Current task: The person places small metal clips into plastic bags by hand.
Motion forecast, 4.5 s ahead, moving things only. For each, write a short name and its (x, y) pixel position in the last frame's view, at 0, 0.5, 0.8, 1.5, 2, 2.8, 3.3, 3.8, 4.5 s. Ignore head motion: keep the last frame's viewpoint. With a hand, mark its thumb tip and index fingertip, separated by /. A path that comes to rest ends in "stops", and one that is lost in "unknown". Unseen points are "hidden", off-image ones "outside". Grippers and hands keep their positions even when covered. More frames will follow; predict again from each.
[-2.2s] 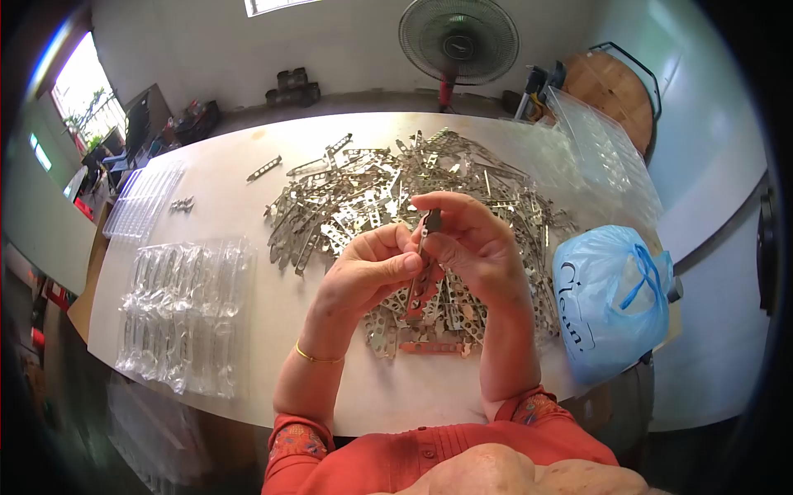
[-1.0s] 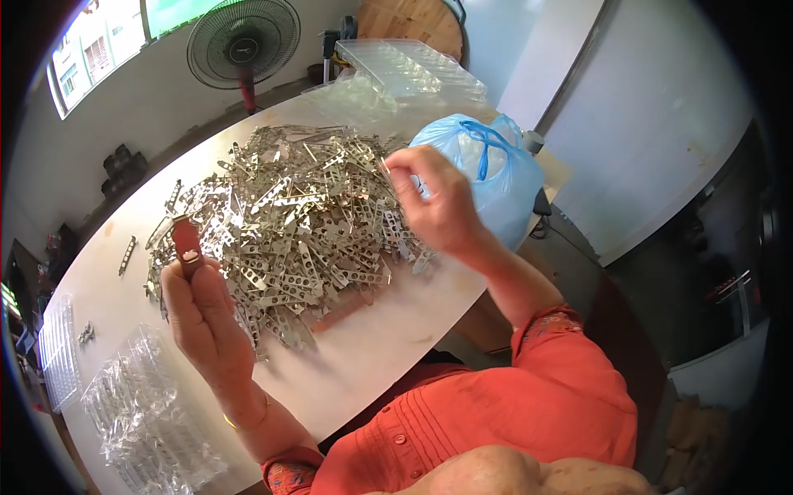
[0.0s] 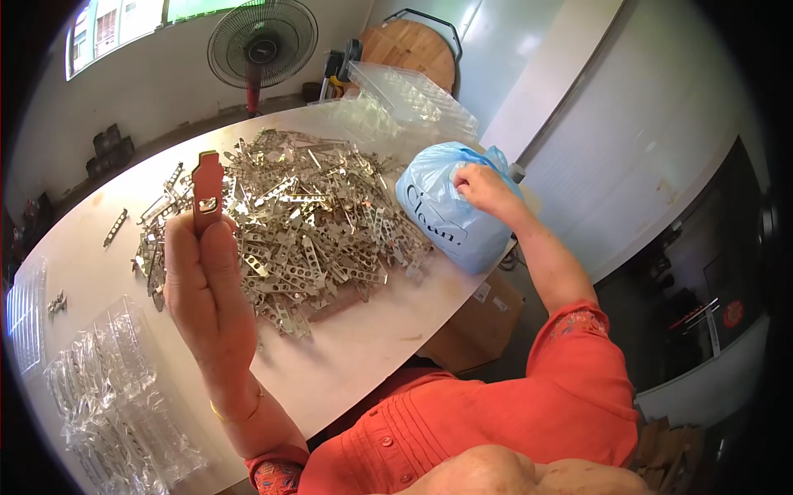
perforated metal clip: (208, 194) (229, 175) (288, 189) (321, 210) (274, 206) (249, 186) (247, 185) (275, 184) (296, 196)
small clear plastic bag: hidden (433, 165) (368, 201) (345, 236) (339, 206) (334, 206) (336, 207) (350, 249) (352, 228)
left hand: (213, 225)/(225, 230) (235, 207)/(255, 215) (320, 221)/(306, 209) (337, 225)/(330, 229) (298, 211)/(294, 200) (272, 198)/(275, 203) (269, 197)/(273, 204) (286, 195)/(300, 208) (321, 218)/(310, 230)
right hand: (464, 189)/(460, 186) (483, 133)/(477, 126) (426, 156)/(417, 148) (363, 230)/(363, 212) (395, 200)/(402, 191) (408, 203)/(410, 196) (405, 209)/(405, 205) (412, 206)/(414, 205) (410, 203)/(413, 204)

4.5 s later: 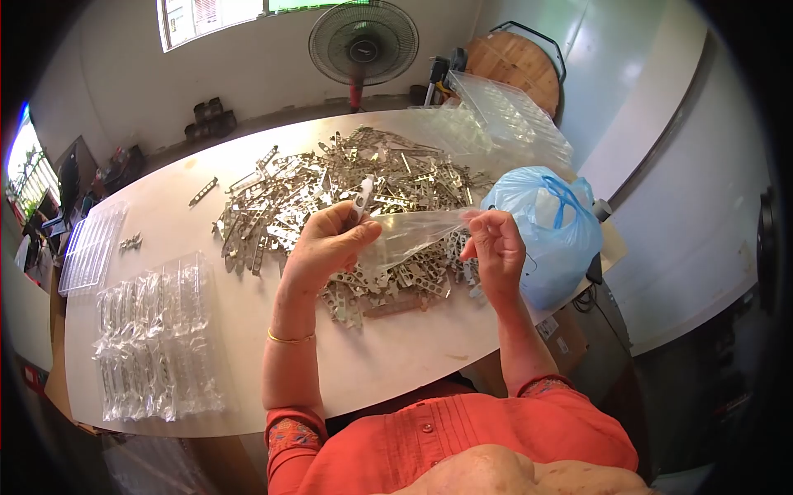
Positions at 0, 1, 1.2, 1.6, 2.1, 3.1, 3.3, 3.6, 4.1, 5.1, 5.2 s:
perforated metal clip: (363, 198) (382, 195) (368, 190) (426, 225) (374, 274) (351, 299) (342, 283) (356, 303) (361, 301) (380, 305) (372, 304)
small clear plastic bag: (413, 238) (415, 238) (474, 220) (488, 196) (453, 243) (420, 267) (408, 243) (397, 239) (381, 260) (387, 292) (376, 291)
left hand: (382, 223)/(372, 231) (395, 216)/(391, 231) (384, 207)/(386, 220) (439, 239)/(435, 256) (392, 279)/(399, 285) (372, 308)/(377, 316) (358, 293)/(363, 302) (357, 306)/(364, 315) (368, 306)/(361, 298) (378, 316)/(373, 308) (368, 314)/(365, 314)
right hand: (475, 224)/(478, 225) (431, 248)/(437, 233) (491, 206)/(487, 207) (505, 198)/(502, 198) (478, 236)/(472, 236) (423, 259)/(414, 271) (417, 226)/(411, 241) (402, 226)/(398, 236) (382, 256)/(380, 269) (384, 338)/(376, 332) (384, 327)/(372, 314)

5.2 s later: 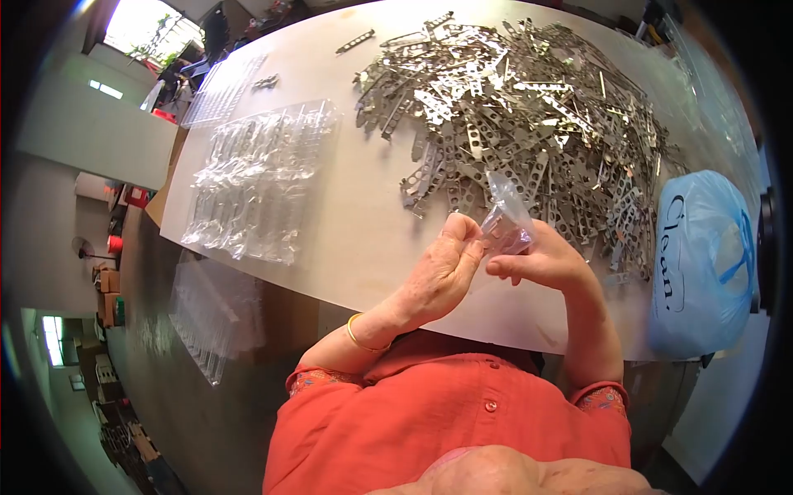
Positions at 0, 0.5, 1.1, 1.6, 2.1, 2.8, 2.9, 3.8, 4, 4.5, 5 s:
perforated metal clip: (493, 230) (491, 241) (485, 231) (479, 245) (474, 250) (490, 243) (488, 236) (503, 205) (499, 210) (491, 221) (492, 211)
small clear plastic bag: (506, 218) (503, 232) (504, 220) (496, 233) (491, 236) (496, 236) (494, 229) (500, 208) (496, 213) (490, 221) (476, 218)
left hand: (481, 241)/(480, 238) (477, 250)/(481, 254) (472, 239)/(470, 244) (459, 263)/(471, 256) (462, 264)/(470, 253) (481, 256)/(487, 256) (480, 255)/(480, 260) (461, 235)/(454, 232) (463, 236)/(454, 228) (456, 230)/(458, 218) (440, 214)/(439, 213)
right hand: (490, 267)/(488, 241) (477, 273)/(466, 234) (495, 241)/(486, 212) (497, 249)/(482, 226) (498, 244)/(479, 234) (490, 264)/(466, 238) (496, 248)/(479, 224) (532, 197)/(526, 202) (527, 202)/(523, 207) (512, 213)/(513, 217) (522, 205)/(516, 215)

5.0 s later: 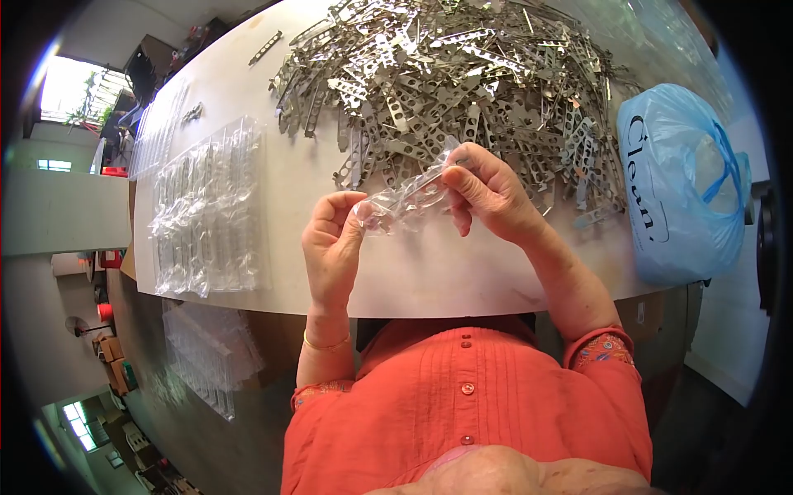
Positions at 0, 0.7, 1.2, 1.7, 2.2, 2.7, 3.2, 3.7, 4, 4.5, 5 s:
perforated metal clip: (421, 186) (418, 203) (420, 189) (417, 185) (418, 189) (407, 202) (408, 210) (403, 210) (416, 231) (292, 211) (199, 222)
small clear plastic bag: (406, 198) (406, 214) (410, 200) (401, 197) (406, 199) (398, 204) (402, 211) (400, 212) (416, 231) (292, 211) (199, 222)
left hand: (367, 204)/(368, 203) (375, 213)/(381, 216) (388, 220)/(384, 215) (334, 204)/(335, 197) (377, 223)/(371, 215) (367, 217)/(359, 224) (367, 221)/(358, 233) (368, 220)/(355, 206) (396, 243)/(390, 229) (286, 242)/(281, 234) (201, 244)/(200, 245)
right hand: (452, 170)/(449, 182) (444, 190)/(441, 198) (453, 171)/(446, 183) (456, 167)/(450, 176) (453, 170)/(449, 180) (439, 192)/(439, 186) (436, 199)/(437, 194) (426, 211)/(439, 206) (419, 234)/(430, 225) (414, 241)/(404, 207) (409, 260)/(397, 241)

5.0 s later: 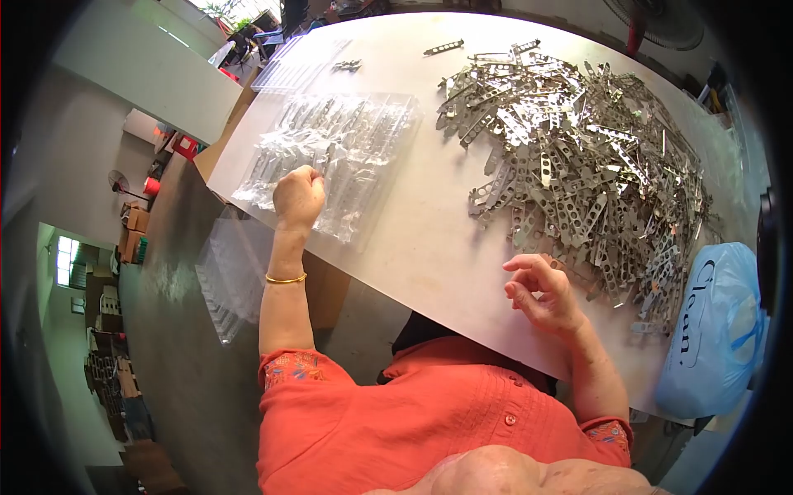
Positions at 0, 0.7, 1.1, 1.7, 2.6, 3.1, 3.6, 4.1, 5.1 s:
left hand: (320, 177)/(318, 178) (337, 188)/(334, 187) (410, 180)/(401, 183) outside (536, 286)/(501, 275) (468, 162)/(464, 160) (520, 146)/(518, 146) (533, 142)/(525, 141) (502, 210)/(518, 210)
right hand: (512, 289)/(511, 270) (509, 292)/(509, 275) (508, 290)/(510, 276) (515, 288)/(520, 273) (514, 289)/(517, 275) (516, 286)/(518, 274) (516, 285)/(519, 275) (516, 288)/(518, 275) (569, 241)/(556, 233)

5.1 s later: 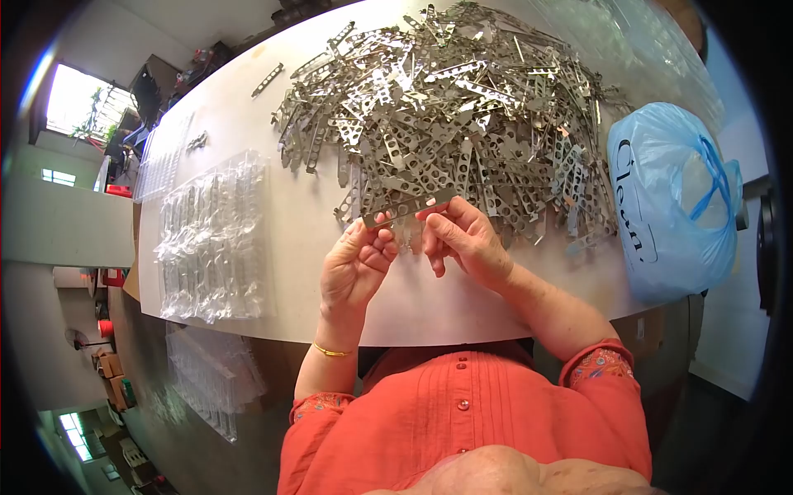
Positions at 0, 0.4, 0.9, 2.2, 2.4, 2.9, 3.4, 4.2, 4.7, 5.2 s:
perforated metal clip: (409, 209) (423, 201) (444, 202) (429, 222) (428, 222) (427, 221) (427, 221) (434, 237) (440, 226) (442, 225)
left hand: (357, 224)/(372, 215) (366, 201)/(388, 205) (392, 220)/(397, 214) (403, 268)/(393, 256) (404, 267)/(393, 256) (403, 267)/(393, 255) (403, 265)/(392, 253) (398, 249)/(403, 254) (393, 229)/(401, 236) (353, 178)/(344, 188)
right hand: (436, 218)/(421, 215) (453, 198)/(444, 194) (447, 210)/(436, 191) (435, 225)/(418, 218) (435, 227)/(418, 219) unknown

